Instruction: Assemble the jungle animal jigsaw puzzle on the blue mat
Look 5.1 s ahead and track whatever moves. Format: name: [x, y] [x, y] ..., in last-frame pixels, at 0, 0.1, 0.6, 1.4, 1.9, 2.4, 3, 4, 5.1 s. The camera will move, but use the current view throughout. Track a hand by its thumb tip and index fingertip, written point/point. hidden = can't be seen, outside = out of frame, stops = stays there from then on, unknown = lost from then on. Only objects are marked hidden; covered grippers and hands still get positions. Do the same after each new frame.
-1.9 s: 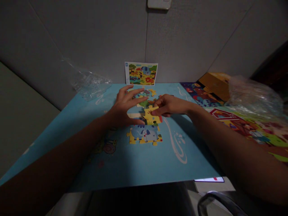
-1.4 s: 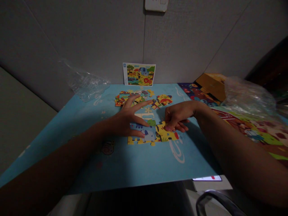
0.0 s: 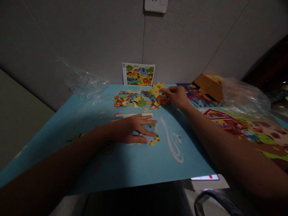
yellow puzzle piece with grass tuft: [157, 89] [153, 93] [151, 95] hidden hidden hidden hidden hidden hidden
yellow and pink-orange puzzle piece: hidden hidden [164, 97] [161, 90] [163, 98] hidden hidden hidden hidden
yellow puzzle piece with blue and dark markings: hidden hidden hidden hidden hidden hidden [167, 96] [167, 90] [143, 102]
left hand: [145, 142]/[156, 138] [146, 143]/[156, 138] [141, 144]/[151, 121] [144, 132]/[147, 101] [139, 109]/[138, 99] [132, 106]/[127, 92] [132, 109]/[128, 96] [130, 108]/[128, 96] [136, 108]/[139, 94]
right hand: [159, 87]/[162, 95] [155, 94]/[159, 95] [163, 95]/[166, 89] [162, 87]/[166, 90] [162, 99]/[165, 92] [161, 102]/[166, 98] [163, 100]/[167, 97] [169, 90]/[167, 91] [142, 102]/[149, 99]

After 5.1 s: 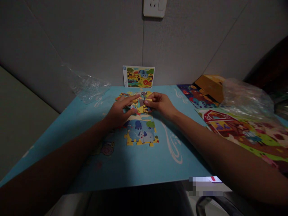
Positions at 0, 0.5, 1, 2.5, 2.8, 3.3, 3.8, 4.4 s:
yellow puzzle piece with blue and dark markings: [142, 104] [166, 98] [168, 100] stops
left hand: [136, 110]/[139, 95] [129, 105]/[125, 94] [131, 107]/[130, 101] [131, 108]/[133, 99] [131, 108]/[133, 99] [132, 109]/[133, 98] [128, 110]/[129, 96] [130, 112]/[132, 95]
right hand: [142, 103]/[149, 100] [168, 96]/[171, 94] [138, 109]/[139, 101] [151, 90]/[153, 87] [141, 105]/[142, 98] [139, 106]/[141, 96] [138, 108]/[139, 97] [137, 112]/[135, 100]

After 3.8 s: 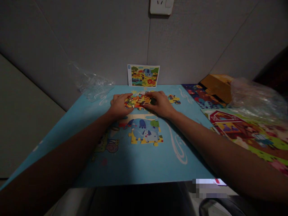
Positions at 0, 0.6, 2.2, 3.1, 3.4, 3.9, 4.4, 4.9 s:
yellow-green puzzle piece: hidden [131, 103] [117, 95] hidden hidden hidden hidden hidden
cream and teal puzzle piece: hidden hidden [129, 99] [123, 94] [120, 95] hidden hidden hidden
green striped puzzle piece: hidden hidden hidden [135, 101] [135, 101] [134, 102] [127, 94] hidden
left hand: [132, 109]/[133, 95] [134, 111]/[136, 94] [121, 100]/[118, 92] [126, 96]/[123, 88] [125, 97]/[122, 87] [130, 106]/[129, 98] [121, 92]/[121, 94] [133, 109]/[139, 92]
right hand: [143, 107]/[143, 96] [141, 111]/[139, 99] [143, 110]/[141, 102] [145, 111]/[143, 102] stops

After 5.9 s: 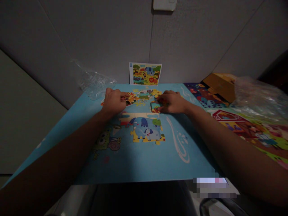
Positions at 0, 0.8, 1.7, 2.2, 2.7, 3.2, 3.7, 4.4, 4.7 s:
orange tiger-striped puzzle piece: [135, 94] [128, 95] hidden hidden hidden hidden hidden hidden hidden
red lion-mane puzzle piece: hidden hidden [163, 101] [155, 97] [146, 101] stops
right hand: [158, 109]/[158, 102] [163, 110]/[165, 103] [165, 103]/[165, 96] [160, 92]/[162, 93] [157, 98]/[156, 96] [157, 99]/[153, 95] [171, 101]/[172, 95] [165, 104]/[167, 97] [171, 95]/[176, 92]

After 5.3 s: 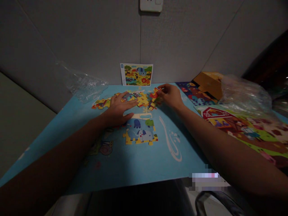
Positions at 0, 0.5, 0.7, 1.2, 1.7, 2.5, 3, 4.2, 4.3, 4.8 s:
gray-blue puzzle piece: hidden hidden hidden hidden [138, 92] [134, 92] [146, 92] hidden hidden hidden
left hand: [131, 114]/[137, 103] [133, 114]/[137, 106] [133, 114]/[137, 107] [128, 105]/[125, 95] [127, 106]/[126, 96] [126, 106]/[123, 94] [127, 106]/[123, 93] [122, 104]/[122, 94] [122, 105]/[123, 93] [122, 104]/[124, 90]
right hand: [157, 93]/[156, 90] [143, 109]/[144, 99] [141, 107]/[142, 98] [156, 96]/[157, 94] [140, 97]/[140, 84] [138, 91]/[134, 87] [145, 94]/[143, 89] [130, 97]/[129, 91] [128, 101]/[127, 94] [137, 92]/[136, 93]

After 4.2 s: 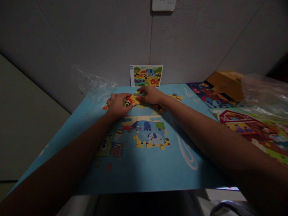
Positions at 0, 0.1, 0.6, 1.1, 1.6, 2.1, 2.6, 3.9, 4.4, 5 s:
yellow puzzle piece with orange animal: [133, 100] [133, 100] [138, 99] [136, 93] hidden hidden hidden hidden hidden hidden
cream puzzle piece with dark green foliage: hidden hidden hidden hidden [135, 99] [141, 93] hidden [147, 97] stops
green treetop puzzle piece: hidden hidden hidden hidden hidden [136, 103] [138, 99] [168, 120] stops
left hand: [131, 105]/[131, 96] [131, 106]/[132, 94] [132, 106]/[133, 91] [131, 102]/[130, 88] [133, 105]/[130, 94] [131, 108]/[132, 91] [133, 105]/[135, 89] [147, 128]/[158, 123] stops
right hand: [139, 98]/[138, 92] [137, 102]/[136, 95] [146, 94]/[145, 94] [143, 89]/[143, 88] [149, 94]/[148, 90] [145, 90]/[143, 90] [138, 92]/[139, 95] [170, 116]/[172, 118] [170, 117]/[169, 117] [168, 117]/[170, 114]

